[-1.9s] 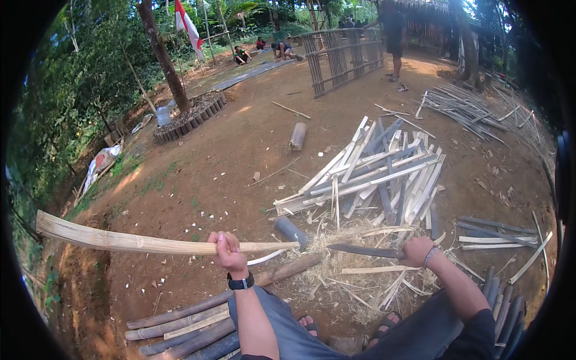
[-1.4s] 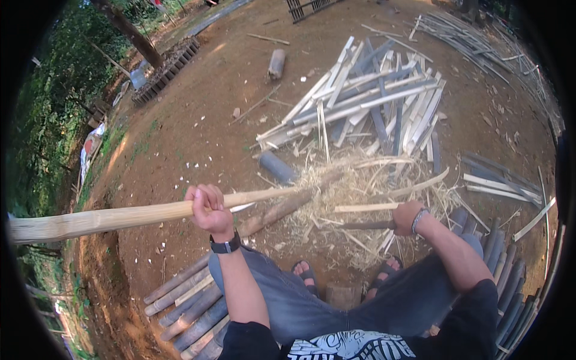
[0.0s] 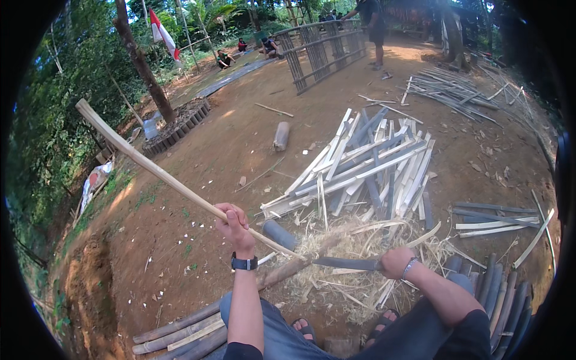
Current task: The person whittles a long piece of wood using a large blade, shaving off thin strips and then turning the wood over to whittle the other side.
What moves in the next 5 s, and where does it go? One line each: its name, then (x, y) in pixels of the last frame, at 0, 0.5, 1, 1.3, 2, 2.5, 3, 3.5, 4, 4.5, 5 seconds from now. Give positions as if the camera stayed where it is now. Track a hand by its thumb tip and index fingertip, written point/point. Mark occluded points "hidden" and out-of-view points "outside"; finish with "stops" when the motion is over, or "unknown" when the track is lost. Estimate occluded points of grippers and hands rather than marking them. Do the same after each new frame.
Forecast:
long split bamboo slat: (198, 200) (192, 186) (217, 223) (227, 229) (228, 238) (230, 200) (240, 185) (220, 194) (222, 204) (210, 195) (212, 197)
machete with dark blade: (355, 264) (393, 207) (325, 262) (284, 264) (310, 266) (315, 268) (316, 266) (295, 259) (304, 264) (275, 242) (294, 257)
left hand: (225, 212)/(232, 214) (219, 204)/(230, 211) (200, 214)/(217, 218) (195, 225)/(219, 222) (178, 228)/(200, 228) (223, 198)/(234, 201) (240, 189)/(252, 195) (222, 193)/(235, 203) (214, 195)/(225, 206) (212, 193)/(227, 204) (216, 196)/(231, 208)
right hand: (385, 270)/(391, 265) (421, 236)/(428, 228) (325, 284)/(331, 293) (292, 283)/(292, 300) (316, 280)/(312, 295) (325, 276)/(318, 291) (328, 277)/(319, 292) (302, 280)/(296, 295) (303, 284)/(300, 299) (281, 273)/(282, 288) (292, 275)/(286, 291)

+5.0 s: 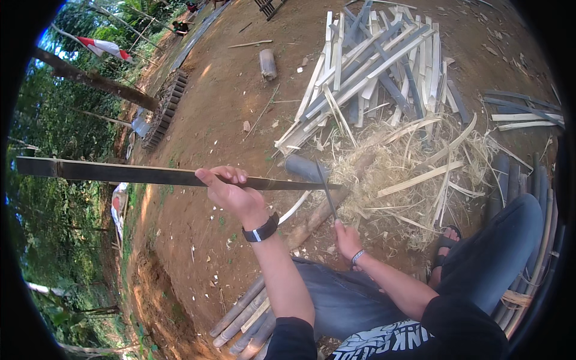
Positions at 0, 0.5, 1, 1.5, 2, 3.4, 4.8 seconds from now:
long split bamboo slat: (193, 178) (212, 189) (218, 190) (218, 189) (212, 185) (235, 185) (229, 181)
machete with dark blade: (328, 196) (318, 190) (292, 190) (318, 202) (346, 203) (323, 194) (345, 206)
left hand: (196, 176)/(225, 178) (190, 187)/(221, 187) (191, 186)/(222, 188) (187, 186)/(219, 188) (188, 182)/(220, 185) (192, 180)/(225, 181) (188, 184)/(223, 184)
right hand: (334, 220)/(333, 239) (326, 221)/(326, 245) (317, 222)/(319, 245) (328, 225)/(329, 239) (343, 219)/(345, 238) (330, 219)/(329, 242) (341, 219)/(342, 238)

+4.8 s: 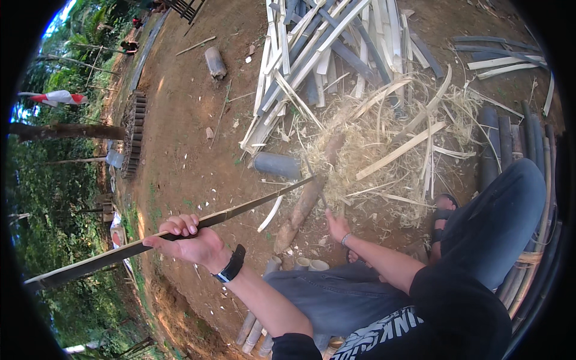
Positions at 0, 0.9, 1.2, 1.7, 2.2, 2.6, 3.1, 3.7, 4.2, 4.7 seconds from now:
long split bamboo slat: (180, 230) (167, 249) (169, 246) (177, 241) (180, 241) (170, 246) (168, 247) (152, 243) (96, 263) (101, 302)
machete with dark blade: (324, 196) (264, 211) (294, 199) (270, 199) (286, 194) (264, 208) (269, 202) (239, 204) (265, 211) (231, 222)
left hand: (143, 247)/(176, 235) (153, 257)/(183, 242) (152, 254)/(183, 239) (150, 254)/(180, 239) (149, 254)/(179, 239) (148, 254)/(177, 240) (149, 254)/(179, 240) (159, 241)/(189, 228) (58, 264)/(74, 217) (58, 314)/(93, 278)
right hand: (323, 212)/(329, 229) (284, 239)/(295, 250) (303, 227)/(311, 244) (295, 233)/(304, 250) (300, 224)/(305, 246) (288, 237)/(298, 256) (291, 236)/(301, 257) (279, 247)/(293, 269) (302, 246)/(313, 264) (289, 263)/(300, 285)

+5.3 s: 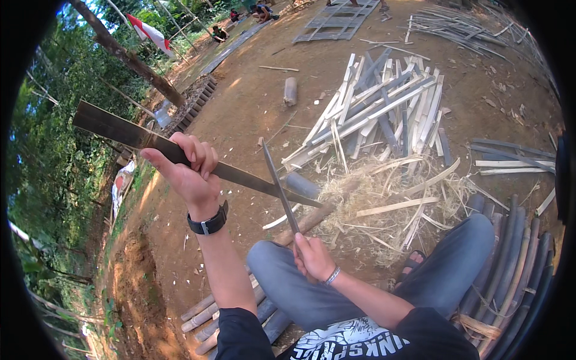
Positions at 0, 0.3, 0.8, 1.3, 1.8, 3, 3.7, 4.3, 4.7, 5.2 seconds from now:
long split bamboo slat: (220, 169) (217, 169) (226, 179) (227, 179) (229, 185) (229, 205) (236, 215) (227, 217) stops
machete with dark blade: (282, 194) (279, 190) (294, 200) (281, 193) (312, 206) (263, 216) (303, 206) (273, 215) (293, 207) (286, 211)
left hand: (137, 154)/(189, 159) (134, 155)/(181, 161) (128, 169)/(176, 171) (127, 168)/(174, 171) (124, 177)/(165, 179) (116, 207)/(147, 206) (112, 221)/(140, 221) (109, 224)/(137, 222) (108, 222)/(136, 221) (104, 221)/(136, 218)
right hand: (298, 234)/(301, 258) (296, 232)/(297, 257) (307, 232)/(304, 257) (299, 232)/(299, 257) (315, 230)/(316, 252) (285, 243)/(293, 261) (307, 232)/(310, 255) (285, 238)/(293, 258) (300, 231)/(305, 255) (302, 233)/(308, 254)

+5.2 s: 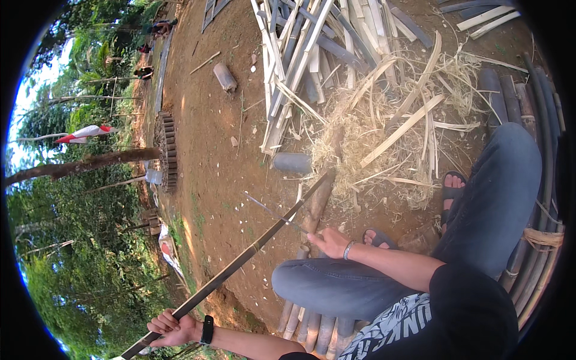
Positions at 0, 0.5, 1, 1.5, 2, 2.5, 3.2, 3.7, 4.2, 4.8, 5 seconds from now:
long split bamboo slat: (230, 268) (238, 261) (242, 260) (243, 260) (245, 257) (247, 258) (233, 272) (240, 268) stops
machete with dark blade: (283, 219) (322, 199) (324, 194) (309, 199) (315, 200) (340, 188) (303, 199) (285, 215) (260, 243) (323, 201) (284, 213)
left hand: (150, 346)/(163, 332) (150, 346)/(164, 331) (150, 345)/(163, 330) (150, 345)/(163, 332) (152, 347)/(164, 333) (151, 349)/(162, 333) (155, 354)/(169, 340) (160, 355)/(173, 340) stops
right hand: (311, 232)/(331, 244) (330, 216)/(347, 228) (331, 211)/(348, 225) (320, 212)/(339, 227) (329, 208)/(345, 222) (339, 203)/(355, 217) (314, 216)/(334, 228) (309, 233)/(326, 242) (296, 250)/(319, 253) (328, 216)/(345, 228) (311, 233)/(333, 243)

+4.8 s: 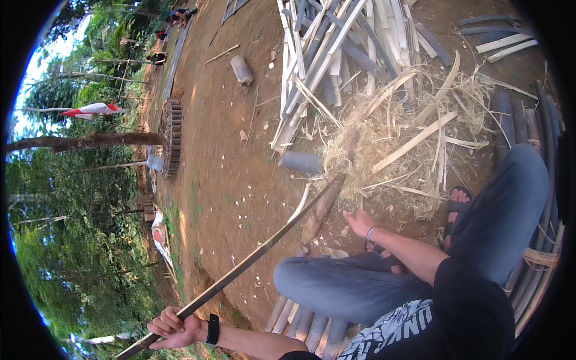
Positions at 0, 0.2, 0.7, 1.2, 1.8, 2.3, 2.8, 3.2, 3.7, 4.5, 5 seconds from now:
long split bamboo slat: (239, 268) (240, 267) (250, 260) (254, 258) (258, 257) (259, 256) (236, 281) (224, 290) (224, 287) (233, 282) (240, 273)
machete with dark blade: (331, 203) (292, 212) (300, 210) (307, 205) (344, 193) (328, 203) (297, 206) (300, 221) (314, 220) (314, 227) (332, 210)
left hand: (148, 349)/(165, 336) (149, 348)/(166, 334) (153, 348)/(166, 334) (153, 347)/(166, 333) (153, 351)/(166, 336) (154, 352)/(168, 338) (159, 358)/(179, 349) (158, 344)/(168, 329) (155, 343)/(168, 326) (157, 347)/(169, 331) (154, 342)/(167, 327)
right hand: (335, 219)/(350, 233) (317, 234)/(338, 246) (321, 228)/(341, 239) (331, 219)/(350, 232) (345, 207)/(360, 223) (343, 211)/(359, 225) (318, 245)/(335, 242) (331, 253)/(336, 250) (335, 247)/(345, 246) (335, 247)/(344, 247) (342, 238)/(352, 238)

